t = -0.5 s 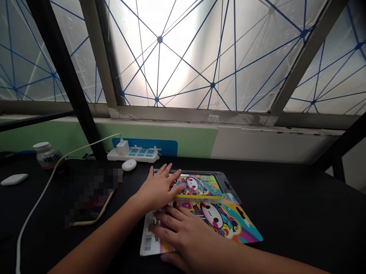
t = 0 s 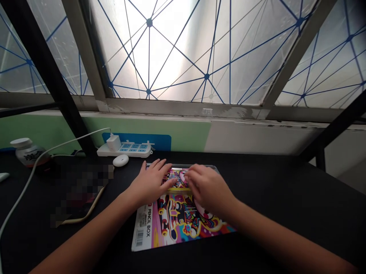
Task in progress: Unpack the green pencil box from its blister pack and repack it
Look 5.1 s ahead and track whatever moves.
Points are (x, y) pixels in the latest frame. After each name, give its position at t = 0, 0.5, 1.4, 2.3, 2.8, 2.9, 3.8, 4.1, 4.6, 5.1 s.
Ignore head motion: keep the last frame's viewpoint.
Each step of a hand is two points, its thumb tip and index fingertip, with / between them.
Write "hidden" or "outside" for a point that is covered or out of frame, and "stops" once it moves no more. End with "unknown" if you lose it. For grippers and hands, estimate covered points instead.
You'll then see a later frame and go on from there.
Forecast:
green pencil box with cartoon lids: (180, 180) (182, 178) (183, 178) (197, 227) (206, 229) (205, 230) (199, 219) (190, 219) (191, 216) (196, 219)
left hand: (177, 178)/(173, 166) (179, 175)/(176, 162) (173, 175)/(171, 159) (152, 244)/(153, 205) (154, 252)/(150, 200) (155, 253)/(150, 200) (152, 231)/(149, 201) (153, 235)/(148, 195) (142, 229)/(153, 211) (147, 233)/(151, 205)
right hand: (186, 181)/(185, 184) (197, 182)/(196, 169) (199, 179)/(202, 166) (226, 248)/(217, 212) (231, 181)/(227, 179) (233, 185)/(228, 182) (221, 205)/(216, 198) (194, 202)/(191, 202) (214, 222)/(198, 217) (244, 242)/(232, 195)

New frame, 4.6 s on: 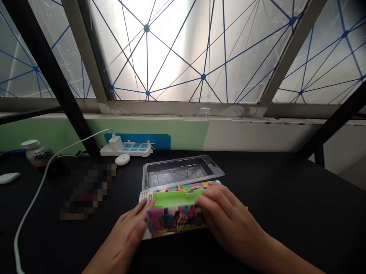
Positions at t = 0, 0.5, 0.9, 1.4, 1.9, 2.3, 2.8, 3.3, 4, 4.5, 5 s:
green pencil box with cartoon lids: (186, 207) (192, 213) (192, 210) (181, 164) (180, 171) (173, 167) (173, 167) (173, 167) (175, 180) (181, 183) (186, 185)
colorful printed backing card: (183, 189) (183, 189) (183, 189) (183, 189) (183, 189) (187, 207) (203, 225) (235, 186) (249, 191) (251, 193) (243, 194)
clear plastic blister tray: (181, 172) (181, 172) (181, 172) (181, 172) (181, 172) (181, 172) (181, 172) (181, 172) (178, 183) (180, 185) (182, 184)
left hand: (142, 221)/(153, 205) (147, 225)/(150, 200) (140, 221)/(146, 195) (162, 182)/(154, 163) (175, 178)/(168, 161) (171, 169)/(166, 158) (165, 167)/(164, 159) (169, 172)/(164, 168) (172, 175)/(167, 169) (179, 177)/(175, 169) (175, 162)/(176, 162)
right hand: (208, 213)/(193, 208) (239, 233)/(228, 190) (232, 224)/(227, 191) (209, 168)/(207, 154) (200, 188)/(196, 175) (194, 228)/(183, 190) (196, 197)/(203, 198) (223, 170)/(229, 176) (216, 172)/(217, 174) (213, 175)/(215, 177) (212, 175)/(213, 178)

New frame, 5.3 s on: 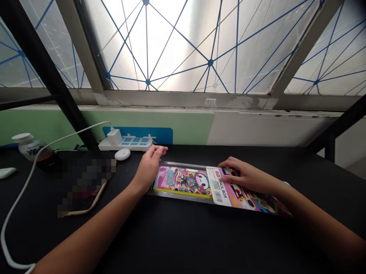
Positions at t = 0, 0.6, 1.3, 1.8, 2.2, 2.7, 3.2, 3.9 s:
green pencil box with cartoon lids: (190, 183) hidden hidden hidden (186, 175) (188, 178) (195, 174) (189, 183)
colorful printed backing card: (250, 191) (193, 185) (198, 184) (198, 173) (188, 185) (186, 198) (195, 159) (188, 174)
clear plastic blister tray: (190, 195) hidden hidden hidden (187, 176) (189, 178) (196, 175) (190, 186)
left hand: (162, 146)/(167, 150) (156, 142)/(163, 148) (161, 158)/(162, 152) (156, 136)/(168, 149) (150, 132)/(165, 144) (184, 189)/(182, 168) (192, 189)/(191, 160) (188, 191)/(185, 177)
right hand: (220, 177)/(217, 170) (160, 170)/(166, 164) (213, 170)/(215, 172) (218, 171)/(227, 164) (221, 185)/(225, 188) (211, 192)/(214, 183) (215, 181)/(214, 158) (212, 186)/(207, 180)

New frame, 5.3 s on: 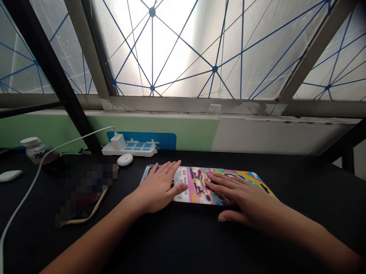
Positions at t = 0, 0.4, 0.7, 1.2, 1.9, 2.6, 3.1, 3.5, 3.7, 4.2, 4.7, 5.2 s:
green pencil box with cartoon lids: hidden (180, 181) (180, 181) (180, 181) (180, 181) (182, 175) (190, 171) (197, 241) (203, 245) (208, 241) (201, 234) (196, 232)
colorful printed backing card: (220, 186) (238, 189) (250, 188) (281, 208) (195, 221) (199, 224) stops
left hand: (188, 183)/(181, 162) (183, 187)/(180, 168) (174, 185)/(173, 166) (177, 176)/(173, 162) (174, 167)/(176, 160) (174, 170)/(172, 162) (169, 174)/(169, 160) (156, 238)/(162, 214) (159, 244)/(154, 200) (160, 249)/(147, 195) (148, 226)/(151, 200) (150, 229)/(146, 195)
right hand: (219, 217)/(206, 184) (211, 209)/(199, 181) (227, 194)/(206, 181) (240, 210)/(208, 192) (170, 227)/(164, 220) (198, 179)/(198, 165) (210, 175)/(212, 171) (239, 251)/(229, 236) (234, 256)/(228, 221) (241, 184)/(232, 177) (248, 235)/(240, 203) (228, 202)/(221, 194)

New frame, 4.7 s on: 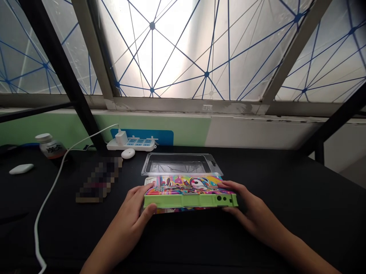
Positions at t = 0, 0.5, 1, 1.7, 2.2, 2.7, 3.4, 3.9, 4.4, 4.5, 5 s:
green pencil box with cartoon lids: (190, 198) (187, 198) (181, 193) (180, 195) (186, 194) (186, 192) (179, 163) (178, 163) (171, 161) (171, 160) (171, 167)
colorful printed backing card: (186, 182) (186, 182) (186, 182) (186, 182) (186, 182) (186, 182) (186, 182) (187, 191) (196, 197) (197, 204) (231, 177)
clear plastic blister tray: (181, 164) (181, 164) (181, 164) (181, 164) (181, 164) (181, 164) (181, 164) (181, 164) (177, 160) (176, 161) (175, 174)
left hand: (151, 199)/(153, 183) (153, 202)/(148, 179) (157, 208)/(149, 175) (136, 192)/(151, 186) (149, 199)/(148, 181) (149, 198)/(143, 177) (166, 174)/(156, 159) (173, 168)/(167, 155) (161, 166)/(158, 157) (159, 165)/(157, 157) (163, 166)/(165, 158)
right hand: (227, 203)/(222, 182) (213, 180)/(209, 177) (178, 189)/(178, 180) (198, 211)/(191, 208) (226, 212)/(217, 185) (222, 206)/(217, 181) (203, 169)/(200, 158) (192, 222)/(180, 190) (196, 186)/(199, 181) (196, 185)/(202, 185) (221, 162)/(231, 171)

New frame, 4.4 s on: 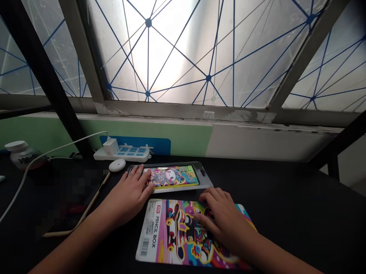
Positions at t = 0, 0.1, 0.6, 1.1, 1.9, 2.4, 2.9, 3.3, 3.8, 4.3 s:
green pencil box with cartoon lids: (166, 177) (166, 176) (166, 185) (166, 185) (169, 188) (181, 199) hidden hidden hidden (186, 175)
colorful printed backing card: (196, 232) (197, 243) (239, 200) (245, 203) (235, 208) (240, 210) (196, 202) (187, 197) (192, 204) (187, 192)
clear plastic blister tray: (172, 182) (171, 181) (169, 197) (169, 197) (171, 202) (180, 213) (143, 195) (157, 189) (172, 181) (186, 175)
left hand: (153, 183)/(151, 170) (152, 182)/(150, 171) (155, 185)/(159, 172) (156, 188)/(160, 173) (159, 189)/(163, 175) (152, 173)/(155, 161) (135, 168)/(148, 160) (143, 171)/(141, 163) (150, 175)/(146, 167) (141, 164)/(142, 178)
right hand: (196, 212)/(199, 205) (195, 211)/(202, 211) (225, 179)/(237, 190) (223, 184)/(224, 184) (217, 186)/(218, 187) (221, 192)/(221, 188) (177, 197)/(181, 179) (182, 189)/(184, 173) (210, 192)/(211, 188) (218, 189)/(225, 186)

